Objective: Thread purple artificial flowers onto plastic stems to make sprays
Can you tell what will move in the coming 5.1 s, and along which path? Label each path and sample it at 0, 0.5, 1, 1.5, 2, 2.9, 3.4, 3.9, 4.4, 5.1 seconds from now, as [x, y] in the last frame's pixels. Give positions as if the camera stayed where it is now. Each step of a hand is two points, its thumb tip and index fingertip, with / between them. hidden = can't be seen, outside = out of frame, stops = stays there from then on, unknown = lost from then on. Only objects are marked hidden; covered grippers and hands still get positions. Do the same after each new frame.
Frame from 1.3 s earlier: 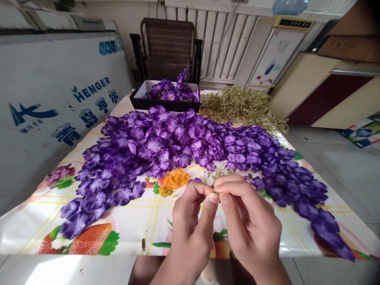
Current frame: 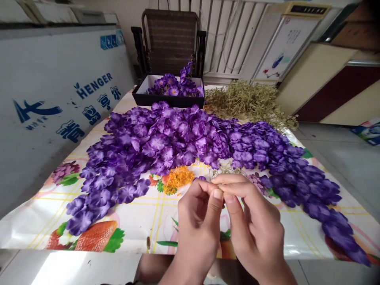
green branched plastic stem: hidden hidden hidden hidden hidden hidden hidden hidden [231, 192] [243, 210]
small orange flower center: [220, 188] [226, 185] [227, 186] [231, 189] [228, 183] [226, 188] [228, 184] [218, 184] hidden hidden
left hand: [227, 186]/[223, 200] [230, 183]/[228, 190] [226, 189]/[230, 184] [222, 194]/[236, 190] [227, 185]/[232, 191] [227, 186]/[226, 197] [225, 193]/[231, 197] [220, 185]/[219, 195] [216, 177]/[216, 193] [209, 175]/[210, 188]
right hand: [227, 196]/[216, 196] [231, 193]/[221, 187] [236, 197]/[225, 189] [237, 189]/[230, 194] [237, 189]/[231, 177] [231, 188]/[227, 191] [228, 182]/[228, 187] [223, 188]/[218, 194] [260, 178]/[254, 169] [242, 208]/[246, 216]

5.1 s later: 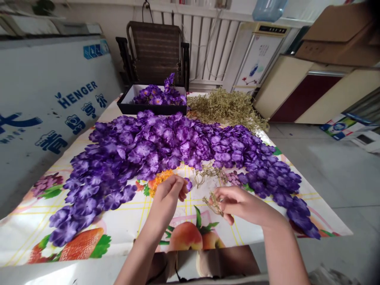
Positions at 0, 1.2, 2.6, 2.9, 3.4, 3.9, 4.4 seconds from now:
green branched plastic stem: [214, 204] [210, 216] [209, 208] [209, 208] [209, 208] [217, 225] [202, 266]
green branched plastic stem: [221, 176] [225, 170] [243, 180] [243, 183] [226, 180] [221, 179] [221, 179]
left hand: [186, 177]/[188, 189] [206, 210]/[208, 209] [202, 204]/[208, 198] [201, 202]/[207, 196] [196, 193]/[191, 204] [206, 223]/[209, 224] [206, 250]/[218, 270]
right hand: [216, 203]/[219, 210] [230, 173]/[228, 175] [238, 167]/[243, 173] [241, 174]/[244, 176] [233, 179]/[222, 175] [204, 181]/[199, 182] [190, 185]/[183, 176]

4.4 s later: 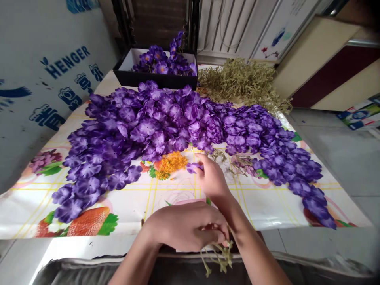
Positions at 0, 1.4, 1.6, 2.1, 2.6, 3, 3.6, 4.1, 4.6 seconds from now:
green branched plastic stem: [217, 253] [191, 220] [194, 216] [194, 201] [199, 200] [201, 204] [197, 201] stops
purple fabric flower: [194, 168] [210, 194] [211, 188] [202, 173] [203, 162] [205, 168] [202, 163] stops
purple fabric flower: hidden hidden [233, 148] [232, 141] [222, 175] [207, 168] [203, 164] stops
small orange flower center: hidden hidden [246, 142] [234, 144] [229, 149] [225, 154] [214, 165] [221, 157] [221, 154]
left hand: [221, 237]/[235, 258] [208, 201]/[196, 214] [209, 195]/[202, 208] [205, 176]/[199, 191] [205, 169]/[196, 185] [203, 176]/[200, 189] [200, 167]/[203, 183] [200, 168]/[199, 186] [199, 167]/[199, 184]
right hand: [198, 168]/[191, 158] [220, 144]/[215, 139] [246, 142]/[248, 136] [233, 146]/[234, 141] [232, 172]/[235, 157] [214, 168]/[212, 161] [216, 164]/[215, 164] [222, 158]/[224, 156] [222, 155]/[223, 155]

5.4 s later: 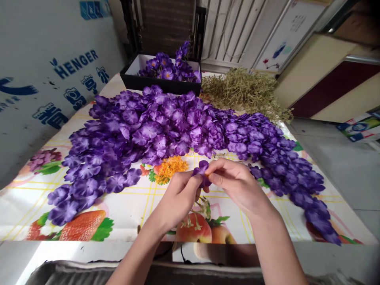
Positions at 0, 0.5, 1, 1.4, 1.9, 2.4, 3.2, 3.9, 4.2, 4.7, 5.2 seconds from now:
green branched plastic stem: [199, 212] [200, 211] [205, 207] [204, 206] [204, 206] [207, 203] [213, 197] [213, 205] [213, 213] [225, 204] [233, 197]
purple fabric flower: [202, 173] [203, 174] [208, 171] [208, 172] [208, 171] [213, 175] [243, 203] [246, 217] [244, 219] [230, 178] [239, 167]
purple fabric flower: [203, 175] [203, 174] [209, 171] [209, 172] [208, 172] [214, 175] [245, 204] [247, 218] [246, 220] [232, 179] [243, 169]
left hand: [201, 174]/[204, 193] [201, 172]/[200, 193] [201, 182]/[200, 194] [199, 180]/[205, 188] [199, 181]/[203, 190] [202, 186]/[204, 194] [224, 195]/[228, 200] [230, 203]/[229, 212] [233, 209]/[227, 218] [215, 176]/[222, 174] [230, 184]/[234, 187]
right hand: [206, 177]/[207, 176] [208, 176]/[207, 178] [210, 177]/[203, 168] [217, 175]/[213, 182] [218, 175]/[212, 182] [208, 179]/[208, 162] [241, 198]/[247, 207] [232, 208]/[247, 224] [231, 208]/[244, 226] [229, 173]/[231, 173] [242, 159]/[244, 164]

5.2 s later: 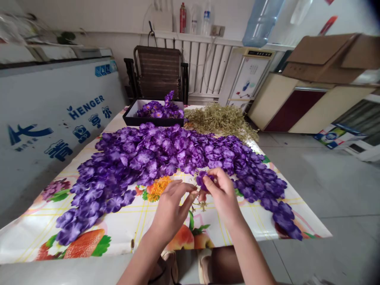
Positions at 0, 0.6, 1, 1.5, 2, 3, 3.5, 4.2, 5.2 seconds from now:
green branched plastic stem: [199, 201] [183, 211] [193, 223] [188, 222] [183, 215] [182, 221] [181, 222] [182, 224] [183, 225]
purple fabric flower: [202, 180] [195, 207] [202, 231] [194, 221] [193, 220] stops
purple fabric flower: [203, 181] [195, 208] [202, 232] [195, 221] [193, 221] stops
purple fabric flower: [231, 184] [231, 184] [233, 181] [205, 194] [195, 196] [190, 198] [193, 200] stops
left hand: [197, 193]/[200, 194] [177, 177]/[179, 192] [195, 191]/[197, 207] [197, 201]/[193, 197] [190, 202]/[193, 204] [185, 192]/[186, 210] [188, 193]/[185, 212] [192, 196]/[190, 211] [190, 198]/[191, 210]
right hand: [203, 175]/[207, 178] [199, 188]/[202, 190] [228, 176]/[228, 173] [206, 198]/[199, 187] [197, 200]/[191, 192] [195, 195]/[186, 198] [195, 197]/[189, 200] stops

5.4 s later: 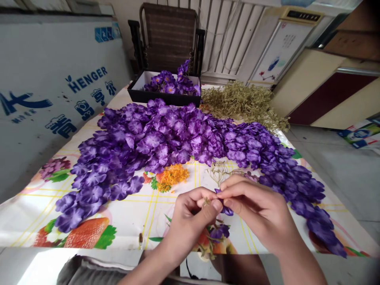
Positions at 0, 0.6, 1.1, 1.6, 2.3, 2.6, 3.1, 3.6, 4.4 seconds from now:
green branched plastic stem: [208, 236] [206, 236] [206, 236] [208, 238] [200, 236] [202, 226] [201, 228] [198, 239] [199, 241]
purple fabric flower: [220, 232] [216, 233] [217, 235] [219, 238] [212, 240] [209, 225] [210, 223] [210, 236] [210, 237]
purple fabric flower: [220, 233] [216, 233] [218, 235] [220, 239] [213, 241] [209, 226] [210, 223] [210, 237] [210, 238]
purple fabric flower: [224, 205] [220, 205] [221, 206] [224, 208] [214, 203] [210, 195] [211, 192] [213, 191] [215, 190]
left hand: [221, 199]/[219, 213] [217, 198]/[214, 212] [217, 201]/[213, 213] [221, 208]/[220, 215] [214, 205]/[200, 210] [212, 195]/[202, 205] [208, 189]/[207, 200] [213, 191]/[206, 207] [216, 195]/[212, 207]
right hand: [222, 198]/[216, 203] [220, 198]/[214, 205] [222, 199]/[216, 206] [228, 203]/[219, 213] [220, 198]/[210, 205] [208, 204]/[205, 196] [221, 190]/[210, 193] [227, 195]/[210, 192] [229, 194]/[214, 196]

